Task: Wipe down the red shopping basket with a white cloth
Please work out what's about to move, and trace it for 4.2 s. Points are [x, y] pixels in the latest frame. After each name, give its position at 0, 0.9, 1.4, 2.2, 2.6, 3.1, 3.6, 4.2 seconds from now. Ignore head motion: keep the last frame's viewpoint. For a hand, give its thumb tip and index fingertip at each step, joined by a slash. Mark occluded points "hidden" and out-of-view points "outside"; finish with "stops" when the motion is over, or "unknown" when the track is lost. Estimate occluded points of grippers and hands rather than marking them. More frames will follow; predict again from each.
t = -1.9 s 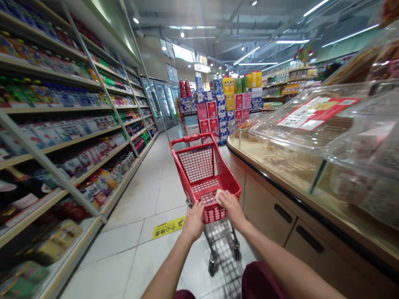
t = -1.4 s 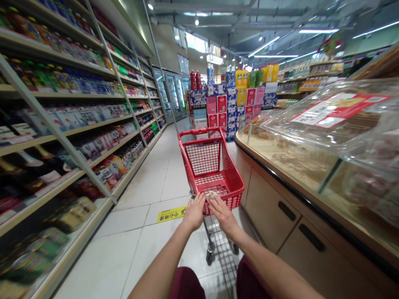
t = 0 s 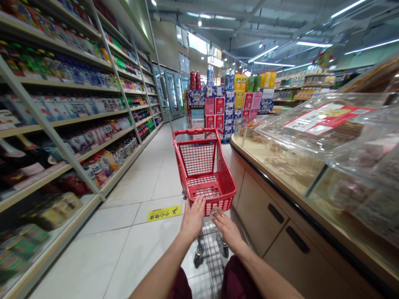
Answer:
white cloth: [216, 213] [233, 201] [236, 190] [232, 192] [225, 192] [229, 192] [211, 198] [208, 198]
right hand: [220, 219]/[210, 214] [240, 212]/[231, 203] [242, 206]/[234, 195] [241, 208]/[233, 197] [231, 204]/[222, 195] [230, 202]/[223, 194] [217, 207]/[209, 200] [211, 206]/[202, 198]

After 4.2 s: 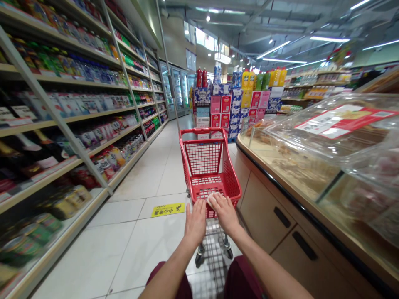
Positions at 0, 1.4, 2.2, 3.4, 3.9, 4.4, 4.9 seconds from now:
white cloth: [213, 199] [237, 192] [211, 199] [216, 198] [218, 198] [237, 192] [224, 195]
left hand: [200, 215]/[206, 201] [198, 219]/[205, 202] [190, 216]/[197, 198] [197, 221]/[203, 201] stops
right hand: [216, 206]/[207, 198] [236, 204]/[230, 193] [218, 212]/[208, 204] [223, 211]/[213, 199] [225, 209]/[216, 199] [236, 203]/[230, 192] [228, 205]/[221, 195]

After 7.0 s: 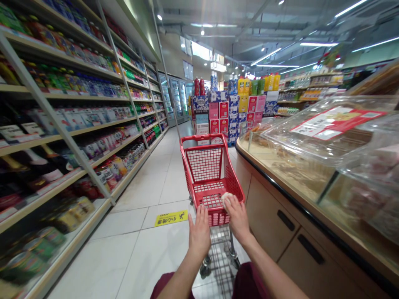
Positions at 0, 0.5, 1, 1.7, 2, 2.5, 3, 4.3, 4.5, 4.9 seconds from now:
red shopping basket cart: [211, 182] [210, 182] [210, 182] [210, 182] [210, 182] [207, 184] [197, 189] [192, 196] stops
white cloth: [226, 199] [232, 200] [218, 203] [218, 203] [232, 200] [235, 202] [235, 203] [218, 195] [239, 195] [231, 194]
left hand: [204, 227]/[208, 208] [205, 228]/[208, 209] [204, 227]/[208, 209] [204, 228]/[208, 209] [199, 224]/[205, 206] [210, 222]/[211, 219] [199, 214]/[206, 198] [203, 218]/[205, 198] [199, 219]/[201, 198] [182, 211]/[182, 193]
right hand: [230, 211]/[221, 201] [233, 211]/[226, 200] [229, 215]/[219, 205] [227, 215]/[217, 204] [236, 211]/[228, 199] [240, 214]/[231, 203] [239, 210]/[231, 201] [228, 207]/[218, 196] [234, 206]/[227, 193] [231, 206]/[223, 193]

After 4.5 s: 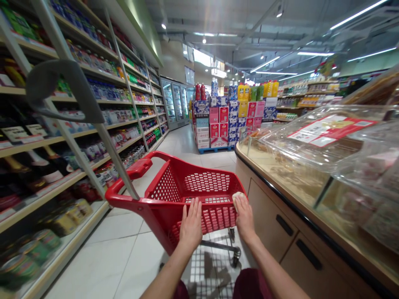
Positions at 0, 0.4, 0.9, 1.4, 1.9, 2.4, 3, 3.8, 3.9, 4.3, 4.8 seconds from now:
white cloth: [238, 199] [231, 198] [209, 199] [195, 198] [188, 198] [220, 208] [224, 196] [239, 194] [249, 195] [241, 195] [221, 197]
left hand: [199, 222]/[200, 202] [182, 214]/[182, 197] [189, 218]/[189, 199] [169, 216]/[171, 196] [152, 214]/[159, 197] [176, 216]/[179, 199] [185, 216]/[189, 199] [194, 218]/[196, 199] [195, 219]/[195, 199] stops
right hand: [234, 210]/[227, 197] [231, 210]/[223, 196] [216, 213]/[208, 200] [204, 212]/[193, 199] [194, 208]/[184, 199] [226, 220]/[215, 212] [231, 207]/[223, 198] [243, 207]/[234, 193] [248, 207]/[240, 193] [243, 209]/[235, 193] [231, 209]/[221, 197]

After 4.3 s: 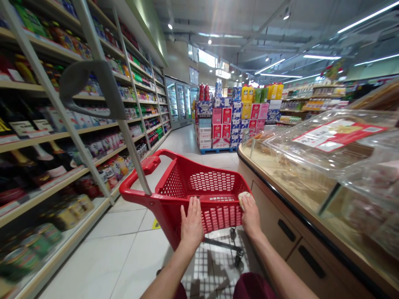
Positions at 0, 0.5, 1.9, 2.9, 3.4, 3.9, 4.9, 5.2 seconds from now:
white cloth: [244, 198] [224, 198] [237, 199] [192, 199] [162, 192] [194, 197] [199, 197] [209, 202]
left hand: [197, 220]/[199, 200] [199, 220]/[199, 201] [201, 224]/[202, 204] [177, 219]/[182, 200] [148, 207]/[152, 191] [163, 210]/[157, 192] [179, 199]/[186, 191] [190, 204]/[196, 193]
right hand: [245, 211]/[237, 195] [234, 211]/[223, 199] [238, 208]/[231, 196] [201, 213]/[190, 200] [163, 206]/[156, 195] [202, 208]/[193, 198] [203, 215]/[196, 206] [214, 216]/[206, 208]

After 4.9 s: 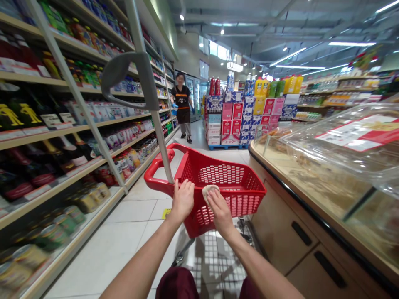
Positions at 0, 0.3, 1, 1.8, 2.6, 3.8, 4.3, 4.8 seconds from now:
red shopping basket cart: [213, 189] [212, 189] [212, 191] [209, 193] [211, 194] [215, 198] [216, 192] [216, 194]
white cloth: [209, 193] [219, 198] [236, 211] [267, 209] [256, 209] [240, 208] [174, 190] [195, 213]
left hand: [190, 193]/[196, 186] [201, 198]/[206, 188] [209, 205]/[212, 193] [215, 214]/[218, 197] [216, 219]/[217, 199] [159, 180]/[162, 169] [156, 193]/[163, 178] [159, 196]/[164, 178]
right hand: [213, 210]/[207, 201] [224, 212]/[217, 203] [242, 220]/[233, 210] [272, 232]/[264, 213] [264, 228]/[257, 210] [248, 217]/[237, 201] [178, 208]/[170, 202] [198, 212]/[189, 203]

